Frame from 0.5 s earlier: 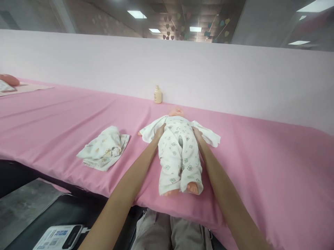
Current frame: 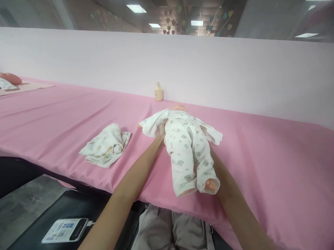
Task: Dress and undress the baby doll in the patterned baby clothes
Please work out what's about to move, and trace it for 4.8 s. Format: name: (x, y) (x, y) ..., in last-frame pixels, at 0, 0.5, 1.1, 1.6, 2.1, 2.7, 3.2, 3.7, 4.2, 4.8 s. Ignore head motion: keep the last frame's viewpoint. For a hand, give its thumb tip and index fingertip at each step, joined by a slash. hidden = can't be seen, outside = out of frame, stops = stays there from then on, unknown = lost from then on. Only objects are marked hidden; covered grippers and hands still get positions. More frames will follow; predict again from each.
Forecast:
white patterned baby shirt: (180, 117) (180, 117) (180, 117) (180, 120) (178, 124) (179, 124) stops

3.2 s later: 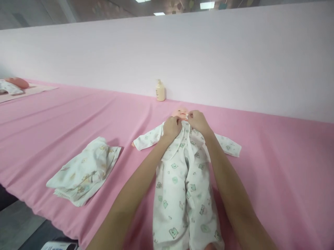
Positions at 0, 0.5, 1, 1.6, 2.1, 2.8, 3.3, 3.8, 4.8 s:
left hand: (179, 120)/(181, 121) (180, 122)/(185, 121) (180, 122)/(183, 121) (180, 121)/(181, 120) (180, 123)/(179, 119) (178, 128)/(181, 129) (178, 133)/(183, 132) (178, 135)/(180, 136) (181, 135)/(185, 133)
right hand: (190, 117)/(187, 120) (190, 124)/(189, 126) (185, 123)/(186, 126) (184, 122)/(182, 123) (183, 123)/(185, 125) (182, 128)/(182, 126) (186, 135)/(185, 133) (185, 133)/(185, 132) (190, 133)/(188, 128)

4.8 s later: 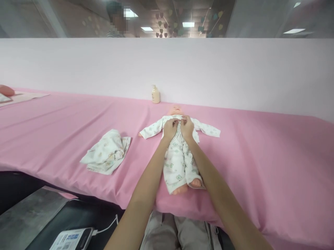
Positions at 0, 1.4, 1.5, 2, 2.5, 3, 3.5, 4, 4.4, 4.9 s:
left hand: (177, 122)/(180, 121) (178, 121)/(176, 119) (178, 122)/(175, 119) (173, 124)/(173, 122) (173, 124)/(173, 123) (174, 123)/(172, 123) (173, 123)/(171, 123) (174, 125)/(174, 123) (179, 135)/(180, 126) (179, 133)/(178, 131)
right hand: (183, 120)/(182, 117) (178, 124)/(178, 118) (178, 124)/(177, 119) (175, 126)/(172, 124) (174, 124)/(172, 121) (177, 122)/(175, 123) (175, 122)/(177, 126) (176, 121)/(176, 124) (180, 131)/(180, 123) (183, 135)/(183, 133)

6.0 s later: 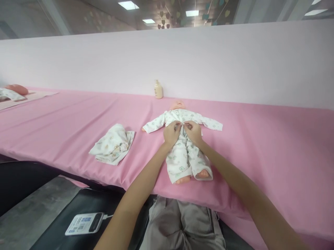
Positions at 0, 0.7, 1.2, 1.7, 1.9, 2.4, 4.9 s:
left hand: (181, 125)/(182, 124) (179, 123)/(179, 121) (180, 124)/(179, 122) (179, 124)/(178, 122) (180, 126)/(179, 122) (165, 132)/(168, 127) (177, 126)/(179, 124)
right hand: (185, 125)/(183, 124) (182, 125)/(181, 126) (180, 128)/(180, 129) (181, 125)/(181, 126) (182, 124)/(183, 124) (187, 128)/(188, 120) (194, 142)/(189, 153)

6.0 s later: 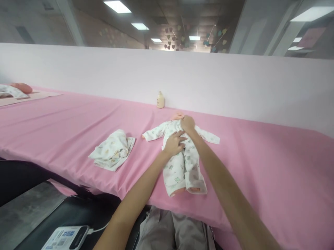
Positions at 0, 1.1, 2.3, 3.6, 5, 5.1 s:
left hand: (182, 144)/(188, 142) (178, 121)/(180, 121) (178, 123)/(178, 118) (179, 126)/(180, 127) (181, 127)/(180, 128) (181, 127)/(180, 128)
right hand: (183, 119)/(183, 122) (182, 122)/(180, 120) (182, 122)/(180, 120) (182, 125)/(180, 126) (185, 128)/(183, 124) (186, 128)/(183, 124)

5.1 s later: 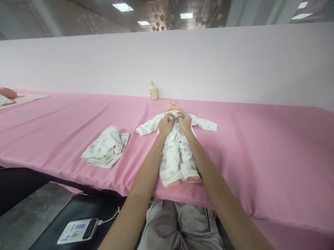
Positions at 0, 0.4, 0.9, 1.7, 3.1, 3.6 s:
left hand: (175, 118)/(174, 118) (174, 118)/(174, 117) (174, 119)/(176, 116) (174, 119)/(175, 116) (175, 126)/(175, 128) (174, 125)/(174, 128)
right hand: (180, 118)/(177, 114) (180, 118)/(176, 115) (180, 118)/(176, 114) (178, 119)/(176, 111) (178, 127)/(177, 126) (177, 127)/(179, 128)

